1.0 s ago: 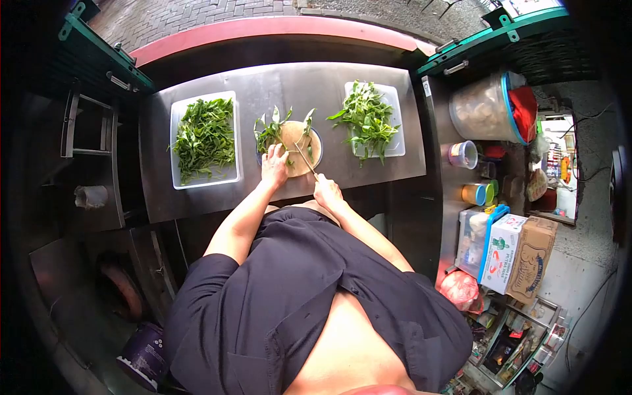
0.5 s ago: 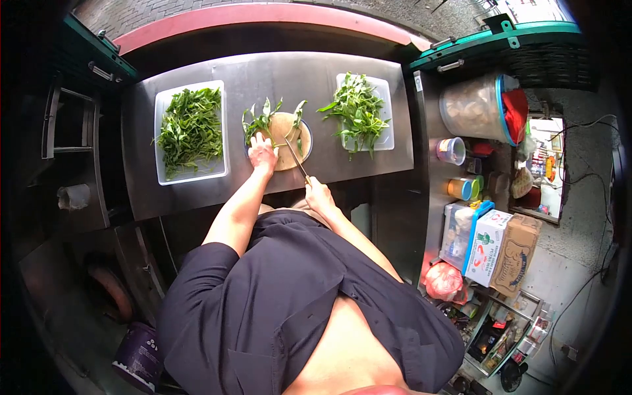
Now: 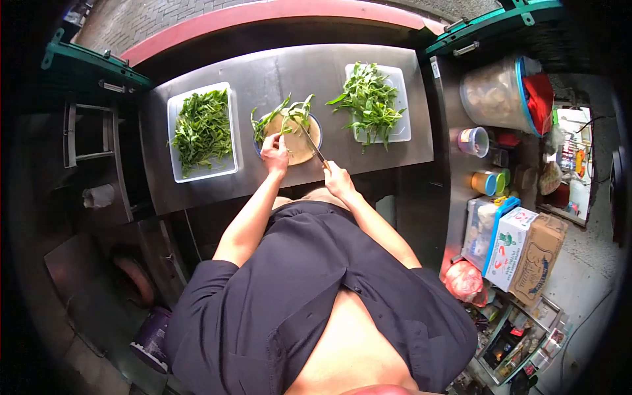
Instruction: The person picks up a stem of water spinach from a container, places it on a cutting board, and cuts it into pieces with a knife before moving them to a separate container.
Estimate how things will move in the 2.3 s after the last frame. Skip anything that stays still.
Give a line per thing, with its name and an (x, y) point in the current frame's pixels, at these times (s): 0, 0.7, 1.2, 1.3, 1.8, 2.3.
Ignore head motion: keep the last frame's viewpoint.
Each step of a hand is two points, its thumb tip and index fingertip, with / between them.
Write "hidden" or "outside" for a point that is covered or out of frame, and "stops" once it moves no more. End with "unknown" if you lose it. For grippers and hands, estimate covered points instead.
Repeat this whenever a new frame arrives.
kitchen knife: (314, 147) (314, 149) (307, 155) (305, 157) stops
right hand: (326, 169)/(327, 167) (330, 170)/(330, 166) (324, 175)/(326, 172) (321, 175)/(323, 172) (315, 177)/(318, 176) (317, 180)/(319, 179)

